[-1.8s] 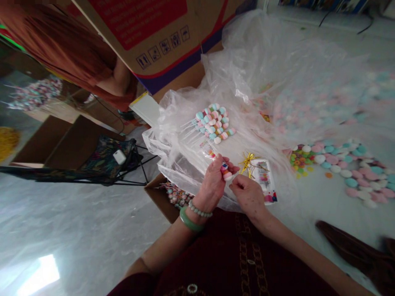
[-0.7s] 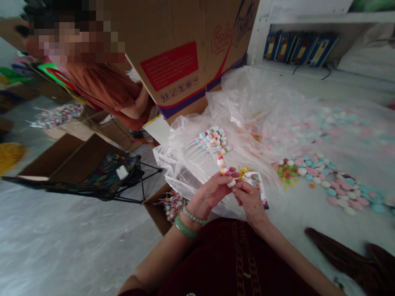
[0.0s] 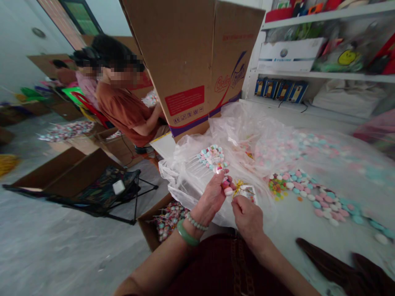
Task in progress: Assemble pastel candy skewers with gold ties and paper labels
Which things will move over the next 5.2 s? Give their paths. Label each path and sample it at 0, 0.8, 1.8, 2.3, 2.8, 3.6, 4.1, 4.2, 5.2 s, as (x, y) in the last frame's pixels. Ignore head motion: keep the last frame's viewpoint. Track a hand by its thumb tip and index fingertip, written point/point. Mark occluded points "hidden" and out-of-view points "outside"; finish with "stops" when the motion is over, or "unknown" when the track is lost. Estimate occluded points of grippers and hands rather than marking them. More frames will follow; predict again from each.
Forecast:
pastel candy skewer: (226, 187) (217, 180) (214, 183) (220, 197) (221, 205) (221, 211) (218, 191) (217, 189) (215, 185)
clear printed candy wrapper: (222, 176) (212, 172) (210, 175) (218, 187) (219, 192) (216, 199) (212, 184) (212, 183) (210, 178)
left hand: (222, 170)/(227, 171) (213, 168)/(219, 170) (208, 165)/(210, 166) (218, 178)/(222, 181) (220, 184)/(223, 188) (220, 194)/(221, 196) (215, 180)/(218, 182) (216, 180)/(219, 183) (215, 175)/(216, 179)
right hand: (233, 202)/(233, 208) (223, 190)/(223, 194) (222, 196)/(221, 202) (227, 191)/(225, 193) (227, 198)/(224, 201) (230, 211)/(228, 214) (224, 199)/(224, 204) stops

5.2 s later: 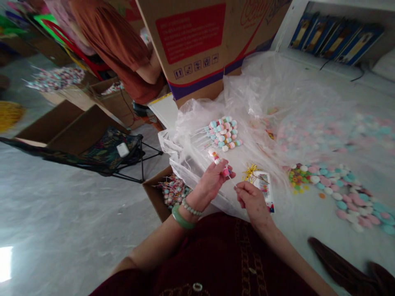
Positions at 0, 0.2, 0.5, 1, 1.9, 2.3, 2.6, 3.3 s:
pastel candy skewer: (225, 171) (225, 168) (221, 170) (226, 169) (228, 172) (244, 175) (239, 170) (249, 173)
clear printed candy wrapper: (219, 163) (219, 161) (215, 164) (221, 163) (223, 166) (246, 171) (242, 167) (252, 170)
gold twist tie: hidden hidden hidden hidden hidden hidden (255, 176) (250, 183)
left hand: (226, 160)/(227, 164) (229, 164)/(230, 170) (217, 159)/(223, 161) (234, 172)/(233, 176) (239, 174)/(244, 178) (245, 186)/(244, 197) (237, 179)/(236, 187) (247, 182)/(245, 189)
right hand: (235, 187)/(235, 192) (238, 184)/(236, 188) (235, 190)/(235, 195) (237, 186)/(235, 186) (235, 182)/(234, 186) (243, 177)/(244, 174) (262, 177)/(259, 177) (256, 183)/(250, 181)

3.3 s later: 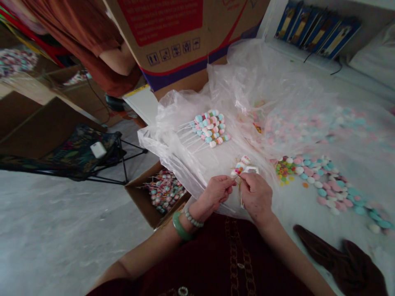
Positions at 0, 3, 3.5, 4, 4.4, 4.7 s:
pastel candy skewer: (238, 169) hidden (188, 234) hidden hidden hidden
clear printed candy wrapper: (240, 166) hidden (185, 233) hidden hidden hidden
gold twist tie: (239, 180) hidden (202, 237) hidden hidden hidden
clear printed candy wrapper: hidden hidden (251, 192) (251, 189) (243, 197) (196, 181)

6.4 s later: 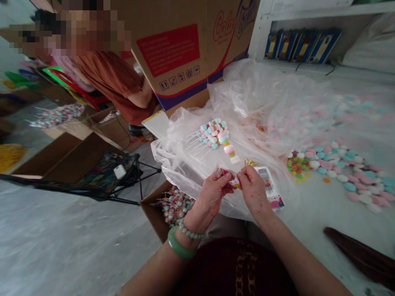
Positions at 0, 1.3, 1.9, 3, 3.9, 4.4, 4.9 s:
clear printed candy wrapper: (230, 179) (204, 163) (205, 167) (210, 171) stops
pastel candy skewer: (230, 150) (226, 171) (224, 177) (224, 180) (221, 185) (225, 183) (225, 183)
left hand: (233, 175)/(233, 177) (201, 160)/(206, 160) (204, 161)/(210, 164) (213, 167)/(218, 173) (212, 168)/(215, 167) (215, 169)/(220, 171) (214, 169)/(218, 171)
right hand: (240, 173)/(242, 180) (247, 194)/(244, 195) (247, 197)/(243, 197) (243, 200)/(240, 204) (231, 203)/(234, 211) (240, 199)/(240, 203) (241, 198)/(238, 201)

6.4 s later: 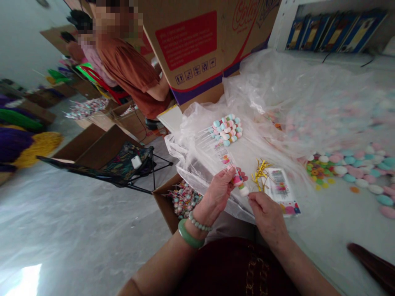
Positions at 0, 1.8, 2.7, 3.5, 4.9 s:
clear printed candy wrapper: (231, 169) (219, 175) (222, 173) (221, 175) (231, 170)
pastel candy skewer: (239, 182) (225, 179) (229, 178) (227, 180) (234, 174)
left hand: (234, 168)/(238, 172) (217, 168)/(226, 176) (225, 164)/(225, 168) (222, 165)/(224, 171) (249, 188)/(244, 194)
right hand: (251, 200)/(247, 203) (232, 190)/(232, 193) (247, 192)/(244, 196) (247, 194)/(243, 198) (249, 195)/(243, 185)

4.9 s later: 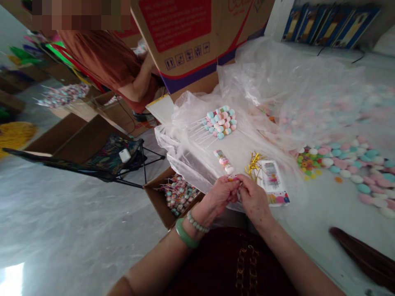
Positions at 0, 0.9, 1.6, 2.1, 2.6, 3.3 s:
clear printed candy wrapper: (224, 163) (227, 164) (226, 160) (243, 163) (250, 198) (214, 190)
pastel candy skewer: (227, 167) (230, 169) (225, 164) (240, 166) (248, 198) (215, 188)
gold twist tie: hidden hidden (269, 161) (235, 175) (232, 174) (227, 172)
left hand: (242, 181)/(237, 186) (241, 179)/(247, 181) (227, 173)/(228, 179) (239, 175)/(236, 187) (234, 198)/(230, 205) (215, 168)/(228, 191)
right hand: (242, 187)/(236, 177) (239, 185)/(235, 183) (277, 167)/(273, 168) (243, 182)/(238, 186) (233, 201)/(229, 203) (228, 176)/(228, 180)

